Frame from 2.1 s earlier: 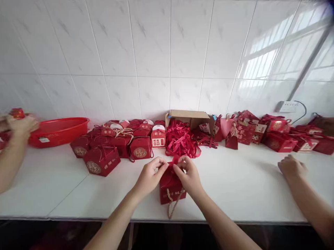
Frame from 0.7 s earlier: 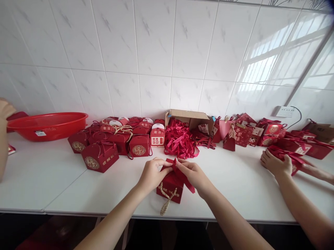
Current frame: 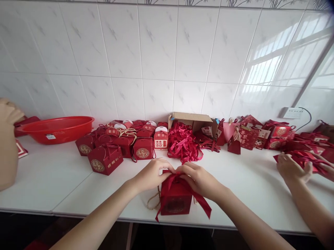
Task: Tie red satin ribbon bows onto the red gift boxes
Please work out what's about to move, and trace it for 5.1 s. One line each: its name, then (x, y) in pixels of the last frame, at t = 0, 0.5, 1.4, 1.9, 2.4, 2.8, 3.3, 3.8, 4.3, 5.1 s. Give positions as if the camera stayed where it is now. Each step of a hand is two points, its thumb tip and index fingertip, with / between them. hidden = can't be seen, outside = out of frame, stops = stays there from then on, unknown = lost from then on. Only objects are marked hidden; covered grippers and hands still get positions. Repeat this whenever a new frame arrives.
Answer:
red gift box with tan rope handles: (176, 197) (176, 196) (177, 197) (178, 198) (181, 200) (181, 199) (182, 199) (181, 199) (182, 200) (181, 202)
red satin ribbon: (175, 177) (173, 180) (175, 182) (176, 180) (181, 180) (182, 181) (182, 178) (183, 178) (183, 178) (183, 181)
left hand: (171, 173)/(177, 176) (170, 171)/(174, 176) (177, 176)/(176, 183) (179, 172)/(182, 173) (182, 177)/(174, 181) (182, 179)/(176, 183) (184, 176)/(180, 181) (185, 175)/(178, 182) (187, 176)/(181, 181) (186, 177)/(182, 183)
right hand: (183, 174)/(173, 172) (184, 179)/(171, 182) (183, 184)/(173, 191) (184, 185)/(174, 193) (191, 177)/(192, 178) (192, 177)/(194, 178) (194, 176)/(195, 178) (195, 176)/(194, 179) (196, 174)/(196, 176) (194, 173)/(189, 171)

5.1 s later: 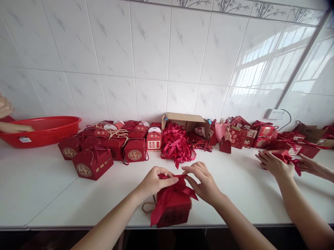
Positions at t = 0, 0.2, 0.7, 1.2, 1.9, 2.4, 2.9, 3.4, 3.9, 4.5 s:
red gift box with tan rope handles: (174, 206) (174, 205) (173, 205) (174, 205) (170, 201) (169, 205) (173, 204) (172, 204) (208, 173) (242, 151)
red satin ribbon: (176, 183) (176, 183) (175, 187) (172, 183) (173, 179) (173, 185) (171, 182) (168, 187) (207, 164) (246, 145)
left hand: (179, 179)/(175, 185) (179, 182)/(175, 184) (179, 188)/(174, 186) (172, 167)/(174, 174) (174, 180)/(172, 179) (175, 189)/(163, 187) (169, 171)/(171, 181) (170, 167)/(170, 177) (160, 174)/(159, 169) (149, 163)/(145, 153)
right hand: (188, 175)/(183, 173) (186, 173)/(181, 175) (190, 171)/(184, 174) (183, 180)/(172, 181) (182, 181)/(177, 173) (180, 174)/(178, 172) (177, 182)/(175, 182) (170, 187)/(173, 190) (211, 162)/(210, 164) (208, 168)/(208, 163)

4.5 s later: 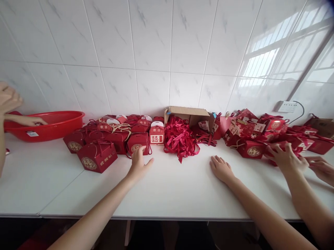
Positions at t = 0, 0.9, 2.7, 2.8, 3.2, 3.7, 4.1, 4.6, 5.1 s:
red gift box with red cord handles: (138, 144) (155, 146) (167, 144) (167, 144) (167, 144) (170, 149) stops
red satin ribbon: hidden (182, 151) (186, 119) (192, 119) (212, 137) (208, 142) (199, 143) (200, 150) (200, 151)
left hand: (152, 157)/(147, 147) (155, 153)/(147, 140) unknown
right hand: (211, 162)/(211, 157) (185, 153)/(185, 156) (229, 108)/(222, 118) (234, 106)/(225, 111) (240, 112)/(240, 106) (204, 116)/(203, 112) (189, 126)/(191, 130) (183, 137)/(192, 140) (183, 139)/(190, 142)

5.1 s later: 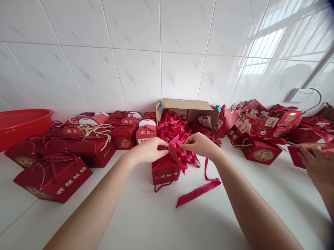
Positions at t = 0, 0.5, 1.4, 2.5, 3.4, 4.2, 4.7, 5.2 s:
red gift box with red cord handles: (165, 167) (166, 167) (166, 166) (175, 170) (178, 171) (177, 169) (173, 172) (173, 172)
red satin ribbon: (206, 167) (205, 167) (202, 169) (195, 174) (196, 176) (188, 158) (176, 151) (176, 150)
left hand: (171, 151)/(171, 151) (173, 150)/(174, 154) (171, 143)/(166, 143) (171, 145)/(169, 148) (169, 149)/(168, 153) (168, 158)/(165, 155) (160, 151)/(152, 156) unknown
right hand: (180, 147)/(191, 151) (178, 147)/(190, 152) (176, 137)/(180, 144) (177, 138)/(185, 149) (169, 149)/(176, 157) (183, 157)/(186, 154) (186, 147)/(203, 150) (199, 130)/(202, 141)

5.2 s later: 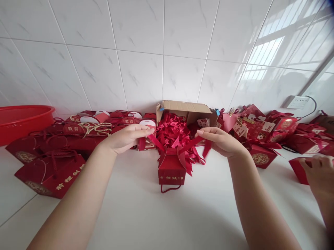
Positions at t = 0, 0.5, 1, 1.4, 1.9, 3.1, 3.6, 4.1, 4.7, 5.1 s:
red gift box with red cord handles: (172, 168) (172, 168) (172, 168) (172, 168) (172, 168) (172, 168) (172, 168) (172, 168) (172, 168) (172, 196)
red satin ribbon: (175, 150) (173, 148) (173, 150) (174, 151) (173, 154) (174, 135) (169, 148) (173, 144) (173, 165) (172, 166)
right hand: (198, 132)/(200, 143) (213, 112)/(196, 112) (202, 122)/(195, 110) (202, 121)/(196, 110) (203, 122)/(201, 108) (182, 135)/(177, 131) (177, 143)/(168, 147) (192, 134)/(192, 146) (213, 160)/(210, 154) (180, 161)/(184, 163)

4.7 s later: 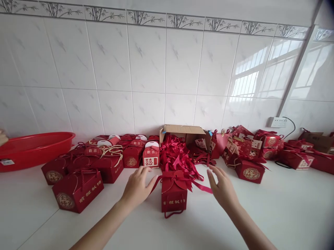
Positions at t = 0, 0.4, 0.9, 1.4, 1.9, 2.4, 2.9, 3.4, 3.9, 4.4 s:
red gift box with red cord handles: (174, 193) (174, 194) (173, 191) (176, 191) (177, 203) stops
red satin ribbon: (175, 178) (175, 178) (173, 177) (175, 179) (178, 180) (182, 168) (177, 177) (178, 184) stops
left hand: (155, 177)/(153, 174) (169, 179)/(164, 175) (165, 174)/(160, 187) (164, 181)/(160, 187) (163, 177)/(158, 180) (177, 169)/(175, 163) (171, 176)/(167, 173) (174, 184)/(162, 194) (175, 185)/(172, 199) (178, 181)/(185, 188)
right hand: (207, 171)/(206, 168) (182, 174)/(184, 177) (183, 172)/(192, 184) (189, 175)/(193, 182) (194, 177)/(198, 186) (189, 175)/(189, 175) (181, 178)/(180, 183) (181, 185)/(177, 186) (180, 185)/(180, 186) (177, 190)/(175, 194)

